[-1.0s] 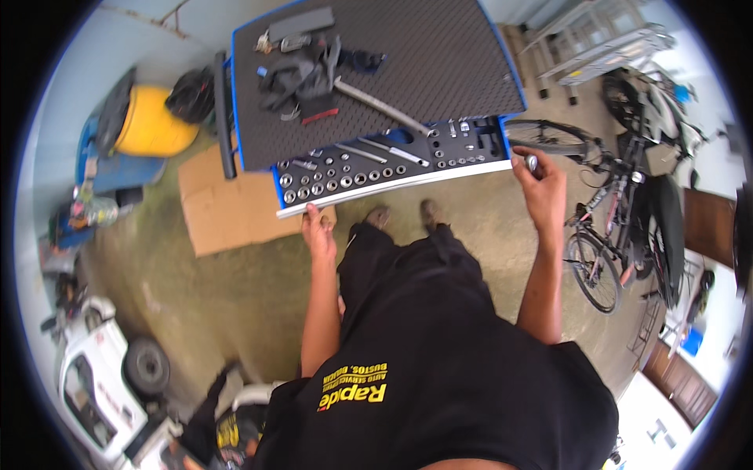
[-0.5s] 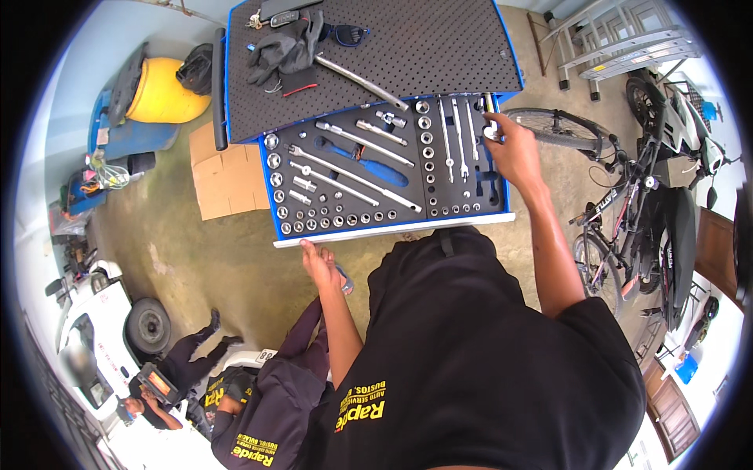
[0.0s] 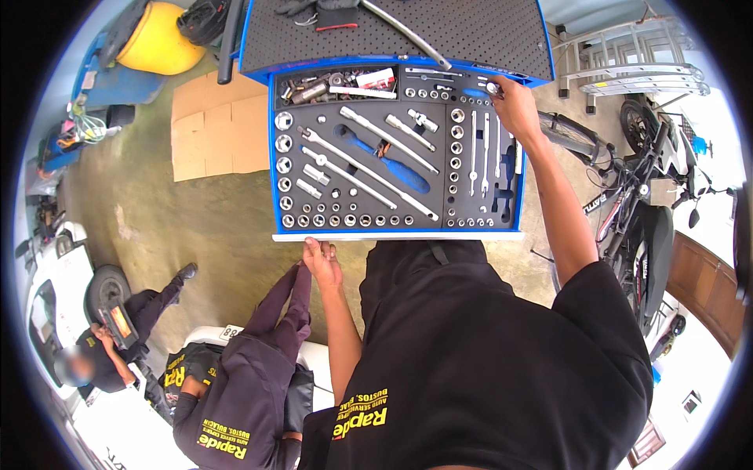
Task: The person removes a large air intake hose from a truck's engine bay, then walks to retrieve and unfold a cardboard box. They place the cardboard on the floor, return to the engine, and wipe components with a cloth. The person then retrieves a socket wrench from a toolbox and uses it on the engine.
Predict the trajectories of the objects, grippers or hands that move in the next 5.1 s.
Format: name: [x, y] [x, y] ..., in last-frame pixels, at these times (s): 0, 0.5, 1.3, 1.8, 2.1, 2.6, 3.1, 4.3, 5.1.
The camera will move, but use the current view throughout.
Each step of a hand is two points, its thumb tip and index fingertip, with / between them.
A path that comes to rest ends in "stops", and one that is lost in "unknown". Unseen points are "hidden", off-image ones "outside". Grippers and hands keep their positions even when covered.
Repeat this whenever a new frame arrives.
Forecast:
blue tool drawer with sockets: [397, 159] [397, 157] [372, 173] [329, 207] [254, 204] hidden hidden hidden hidden
small blue-handled ratchet wrench: [484, 90] [518, 75] [441, 130] [359, 199] [245, 279] [161, 303] [114, 308] [125, 373] [159, 416]
chrome socket with extension: hidden hidden hidden [330, 221] [266, 300] [175, 321] [124, 321] [131, 376] [164, 409]
left hand: [307, 237]/[317, 237] [310, 229]/[319, 234] [333, 227]/[349, 228] [314, 216]/[323, 203] [260, 308]/[260, 290] [177, 331]/[174, 319] [128, 328]/[126, 327] [132, 378]/[136, 377] [163, 409]/[166, 410]
right hand: [496, 95]/[490, 79] [510, 78]/[514, 75] [496, 94]/[495, 81] [354, 202]/[340, 194] [247, 293]/[240, 288] [168, 312]/[167, 311] [121, 316]/[123, 314] [131, 375]/[130, 377] [161, 419]/[164, 416]

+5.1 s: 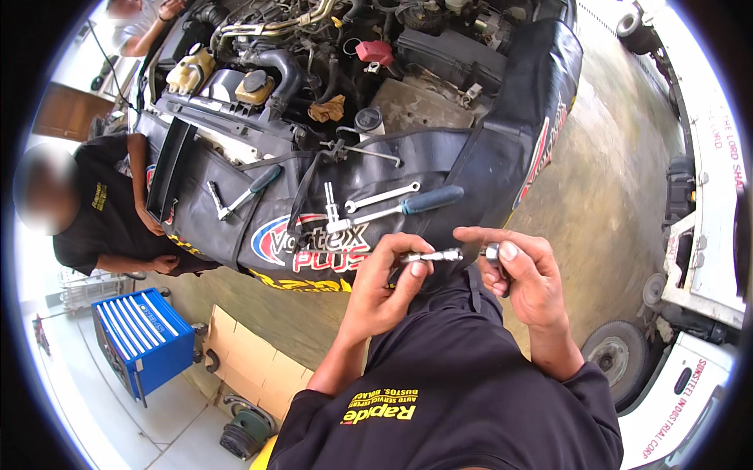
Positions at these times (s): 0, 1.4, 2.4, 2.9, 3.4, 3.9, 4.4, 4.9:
small blue-handled ratchet wrench: [494, 258] [414, 75] [435, 40] [393, 42] [375, 43] [378, 35] stops
chrome socket with extension: [433, 255] [384, 81] [414, 15] [372, 23] hidden hidden hidden hidden
red battery terminal cover: [374, 52] [374, 52] [381, 77] [389, 70] [395, 78] [390, 72] stops
left hand: [420, 266]/[422, 250] [381, 86]/[382, 79] [388, 98]/[364, 96] [390, 80]/[368, 86] [396, 83]/[386, 94] [371, 50]/[369, 67] [371, 53]/[364, 50] [393, 77]/[388, 79]
right hand: [505, 241]/[464, 232] [399, 79]/[404, 79] [423, 17]/[430, 25] [371, 20]/[389, 23] [365, 27]/[375, 36] [376, 21]/[374, 28] [375, 25]/[390, 32] [370, 25]/[371, 30]

